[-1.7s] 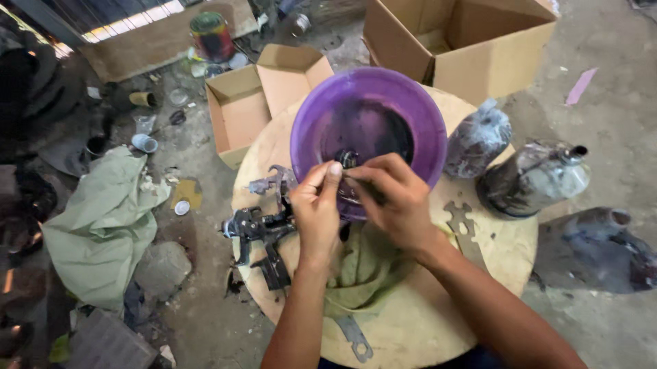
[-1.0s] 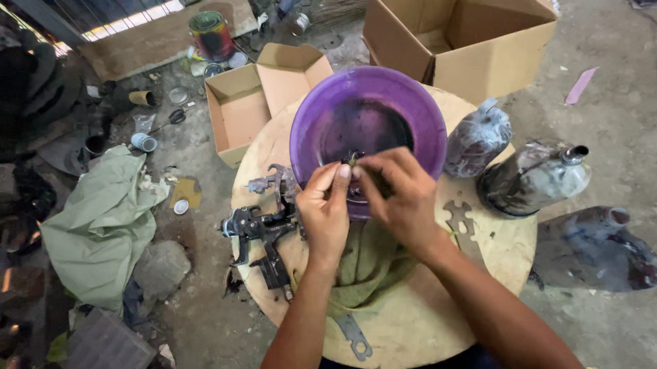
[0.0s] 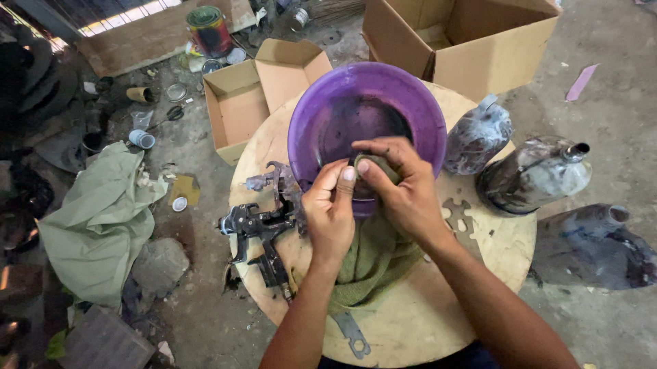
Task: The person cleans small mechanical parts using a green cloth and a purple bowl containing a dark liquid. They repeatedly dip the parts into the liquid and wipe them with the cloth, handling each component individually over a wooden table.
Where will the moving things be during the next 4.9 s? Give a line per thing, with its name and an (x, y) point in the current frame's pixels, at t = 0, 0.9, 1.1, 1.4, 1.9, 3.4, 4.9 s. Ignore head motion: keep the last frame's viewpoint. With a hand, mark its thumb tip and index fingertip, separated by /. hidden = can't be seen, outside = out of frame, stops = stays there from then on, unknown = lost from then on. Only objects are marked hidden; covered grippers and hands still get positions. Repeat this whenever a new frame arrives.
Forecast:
right hand: (363, 165)/(360, 145) (369, 155)/(359, 149) (370, 159)/(360, 151) (370, 155)/(362, 152) (372, 155)/(365, 152) (380, 144)/(369, 147) (374, 159)/(370, 154)

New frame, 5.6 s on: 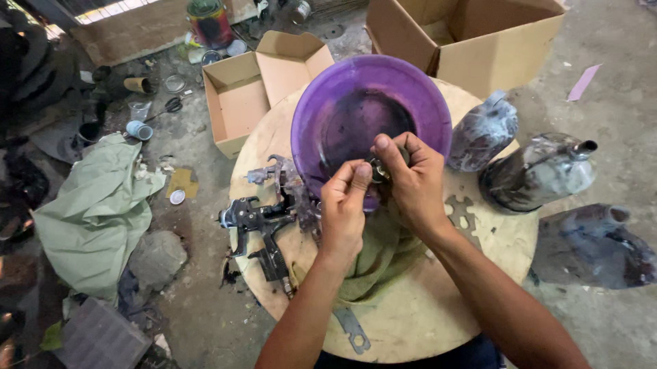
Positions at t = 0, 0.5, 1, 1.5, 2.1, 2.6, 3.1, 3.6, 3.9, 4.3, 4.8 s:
small round black and brass spray gun air cap: (377, 169) (375, 165) (373, 166) (364, 164) (373, 163) (359, 160) (371, 158) (371, 159) (374, 151) (358, 147) (345, 148)
left hand: (366, 165)/(377, 166) (361, 163)/(371, 165) (359, 160)/(372, 158) (350, 158)/(365, 156) (352, 159)/(368, 163) (344, 157)/(359, 155) (357, 158)/(364, 156) (369, 160)/(369, 158) (370, 163)/(363, 158) (358, 158)/(355, 151) (342, 155)/(343, 151)
right hand: (381, 139)/(377, 152) (376, 137)/(374, 147) (375, 139)/(375, 150) (372, 148)/(371, 149) (418, 144)/(411, 133) (376, 161)/(384, 150) (392, 144)/(400, 139) (379, 138)/(383, 139) (399, 131)/(401, 133) (394, 137)/(418, 133) (382, 183)/(366, 173)

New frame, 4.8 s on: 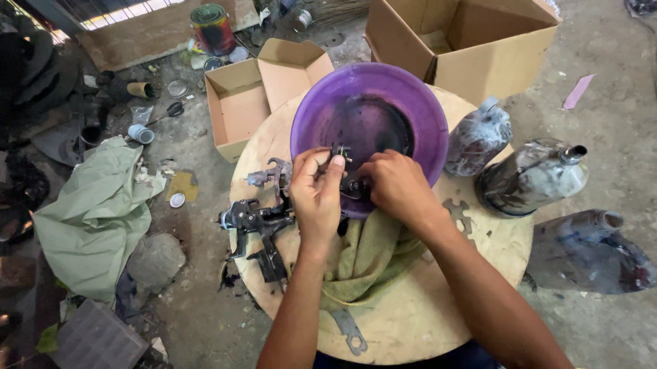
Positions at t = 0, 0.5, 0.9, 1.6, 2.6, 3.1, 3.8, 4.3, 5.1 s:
small round black and brass spray gun air cap: (341, 153) (346, 156) (359, 156) (365, 162) (370, 161) (364, 159) (360, 160) (369, 162) (371, 163)
left hand: (338, 160)/(338, 156) (345, 162)/(345, 152) (361, 171)/(355, 158) (364, 176)/(362, 158) (368, 178)/(367, 162) (361, 172)/(356, 159) (360, 171)/(354, 160) (367, 176)/(367, 163) (372, 180)/(367, 168)
right hand: (377, 187)/(362, 177) (380, 154)/(385, 136) (382, 149)/(382, 139) (379, 153)/(382, 149) (386, 149)/(388, 146) (390, 147)/(392, 145) (378, 160)/(375, 155) (402, 134)/(396, 137) (384, 154)/(387, 149)

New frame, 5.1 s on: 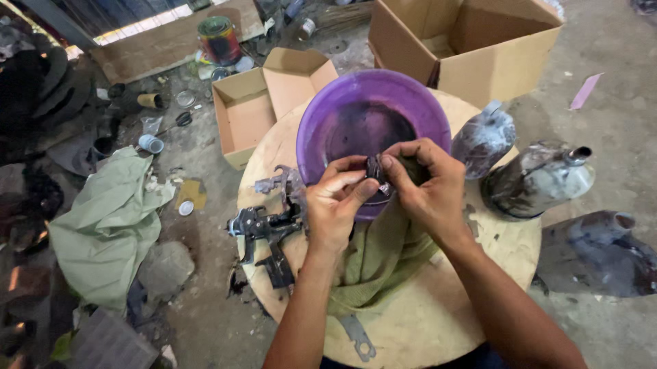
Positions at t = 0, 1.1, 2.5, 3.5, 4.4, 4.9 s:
left hand: (374, 184)/(370, 172) (376, 183)/(373, 171) (362, 174)/(362, 163) (373, 185)/(371, 172) (358, 172)/(364, 164) (353, 171)/(362, 163)
right hand: (386, 158)/(389, 153) (385, 172)/(388, 166) (378, 161)/(380, 154) (385, 170)/(385, 160) (379, 168)/(386, 161) (379, 160)/(384, 156)

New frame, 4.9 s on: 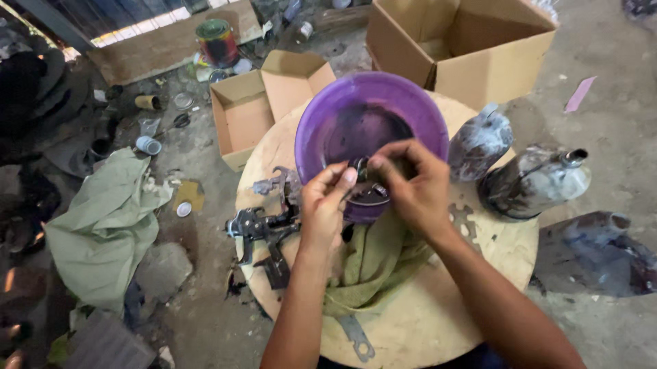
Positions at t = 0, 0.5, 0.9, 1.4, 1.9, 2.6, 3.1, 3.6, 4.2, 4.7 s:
small round black and brass spray gun air cap: (360, 168) (357, 170) (344, 168) (363, 166) (350, 162) (354, 163) (356, 159) (356, 161) (360, 160) (354, 162)
left hand: (350, 172)/(359, 164) (342, 171)/(351, 170) (326, 168)/(338, 164) (357, 177)/(360, 163) (350, 176)/(353, 162) (349, 173)/(352, 161) (349, 170)/(352, 158) (349, 173)/(350, 160) (346, 166)/(354, 158) (337, 167)/(354, 162)
right hand: (376, 161)/(380, 157) (378, 173)/(379, 157) (365, 191)/(356, 182) (378, 164)/(385, 153) (364, 183)/(365, 168) (374, 169)/(373, 160) (367, 182)/(366, 172) (374, 167)/(379, 156) stops

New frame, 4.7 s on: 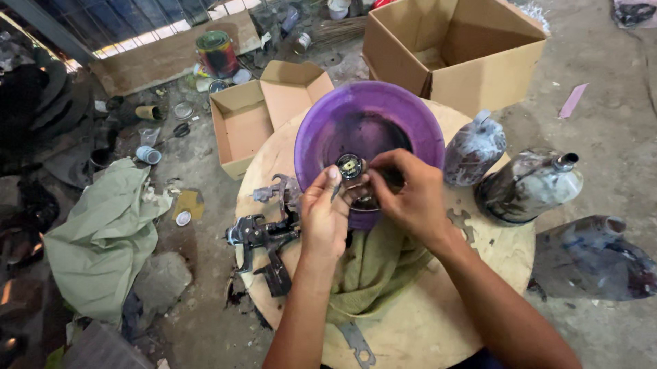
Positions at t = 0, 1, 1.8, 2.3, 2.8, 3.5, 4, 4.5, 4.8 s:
small round black and brass spray gun air cap: (349, 166) (344, 162) (353, 170) (382, 209) (383, 214) (383, 220) (381, 215) (351, 208) (357, 214)
olive green cloth: (376, 266) (377, 267) (412, 229) (399, 219) (402, 223) (400, 236) (403, 232) (402, 245) (387, 267)
left hand: (332, 171)/(349, 166) (330, 171)/(338, 167) (347, 182)/(350, 168) (387, 212)/(401, 214) (394, 223)/(393, 218) (391, 228)/(391, 219) (372, 222)/(382, 208) (340, 218)/(349, 192) (366, 228)/(355, 202)
right hand: (370, 172)/(376, 162) (414, 301)/(407, 292) (454, 177)/(444, 184) (413, 179)/(395, 178) (409, 184)/(395, 175) (406, 182)/(390, 186) (423, 185)/(396, 185) (424, 225)/(404, 198) (373, 261)/(376, 217)

